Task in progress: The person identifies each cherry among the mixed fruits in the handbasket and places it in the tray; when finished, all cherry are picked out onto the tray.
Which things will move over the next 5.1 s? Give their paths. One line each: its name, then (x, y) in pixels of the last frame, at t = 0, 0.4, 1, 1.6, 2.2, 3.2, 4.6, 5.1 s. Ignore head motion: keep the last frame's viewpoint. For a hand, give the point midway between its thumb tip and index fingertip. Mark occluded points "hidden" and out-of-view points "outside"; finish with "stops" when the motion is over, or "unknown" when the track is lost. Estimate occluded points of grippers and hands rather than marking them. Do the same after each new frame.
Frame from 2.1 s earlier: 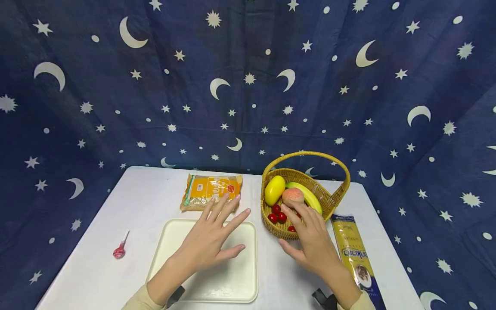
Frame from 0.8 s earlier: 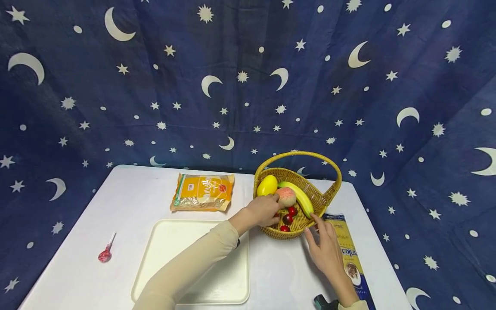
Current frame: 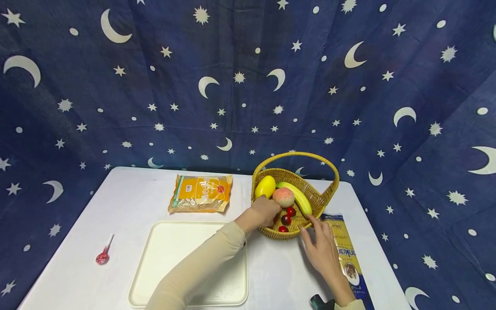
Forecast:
red cherry: hidden hidden (278, 210) (265, 207) (231, 208) (178, 229) hidden hidden
left hand: (274, 222) (280, 217) (282, 212) (271, 208) (235, 211) (182, 231) (192, 232) (210, 234)

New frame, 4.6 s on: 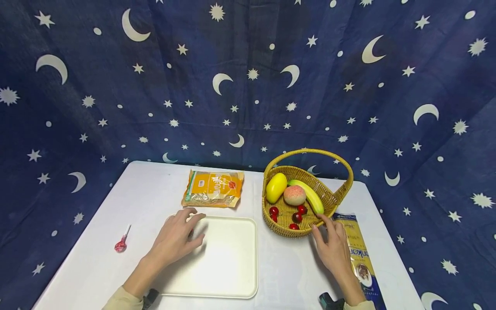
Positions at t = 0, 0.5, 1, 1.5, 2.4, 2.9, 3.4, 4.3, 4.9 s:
left hand: (204, 226) (222, 229) (247, 227) (281, 213) (284, 212) (283, 215) (281, 219) (292, 212) (295, 211)

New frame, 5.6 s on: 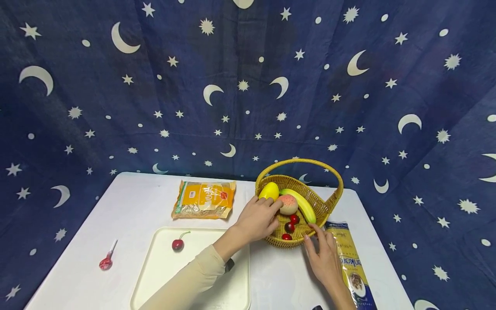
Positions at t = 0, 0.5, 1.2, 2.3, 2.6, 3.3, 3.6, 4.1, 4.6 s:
red cherry: hidden (246, 205) (216, 220) (215, 237) (212, 238) stops
left hand: (280, 213) (251, 208) (220, 223) (215, 240) (217, 241) (224, 231) (234, 226) (264, 222) (290, 222)

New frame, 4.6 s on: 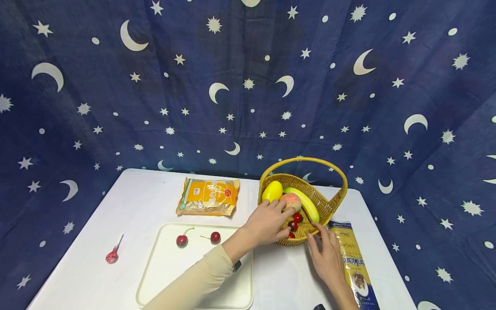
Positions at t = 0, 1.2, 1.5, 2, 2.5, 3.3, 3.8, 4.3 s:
red cherry: (293, 226) hidden hidden hidden hidden hidden (288, 216) (268, 214)
left hand: (294, 221) (301, 227) (298, 230) (297, 230) (296, 230) (297, 223) (294, 217) (273, 215)

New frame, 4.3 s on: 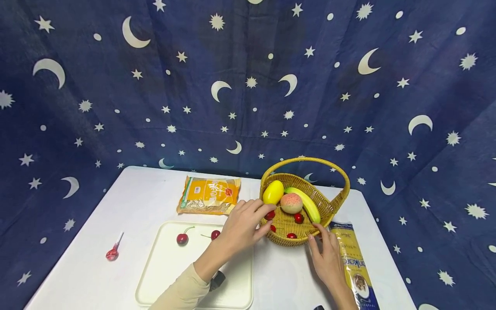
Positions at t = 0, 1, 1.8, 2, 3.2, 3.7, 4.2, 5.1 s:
red cherry: (270, 214) (246, 225) (241, 244) (240, 244) hidden hidden (236, 244) (236, 244)
left hand: (275, 215) (250, 227) (243, 249) (243, 251) (264, 231) (290, 225) (318, 217) (307, 223)

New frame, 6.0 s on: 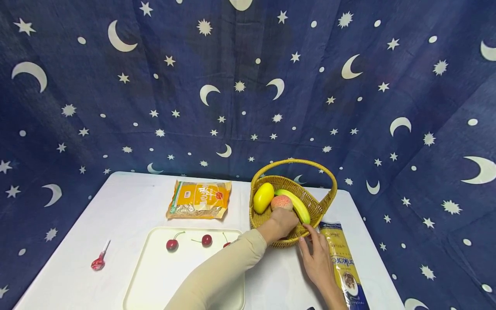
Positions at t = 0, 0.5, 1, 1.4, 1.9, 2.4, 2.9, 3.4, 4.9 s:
red cherry: hidden hidden (287, 221) (277, 220) (252, 217) (218, 217) (181, 234) (171, 251) (168, 269)
left hand: (291, 229) (289, 229) (290, 225) (281, 222) (255, 218) (222, 218) (184, 236) (174, 252) (176, 266)

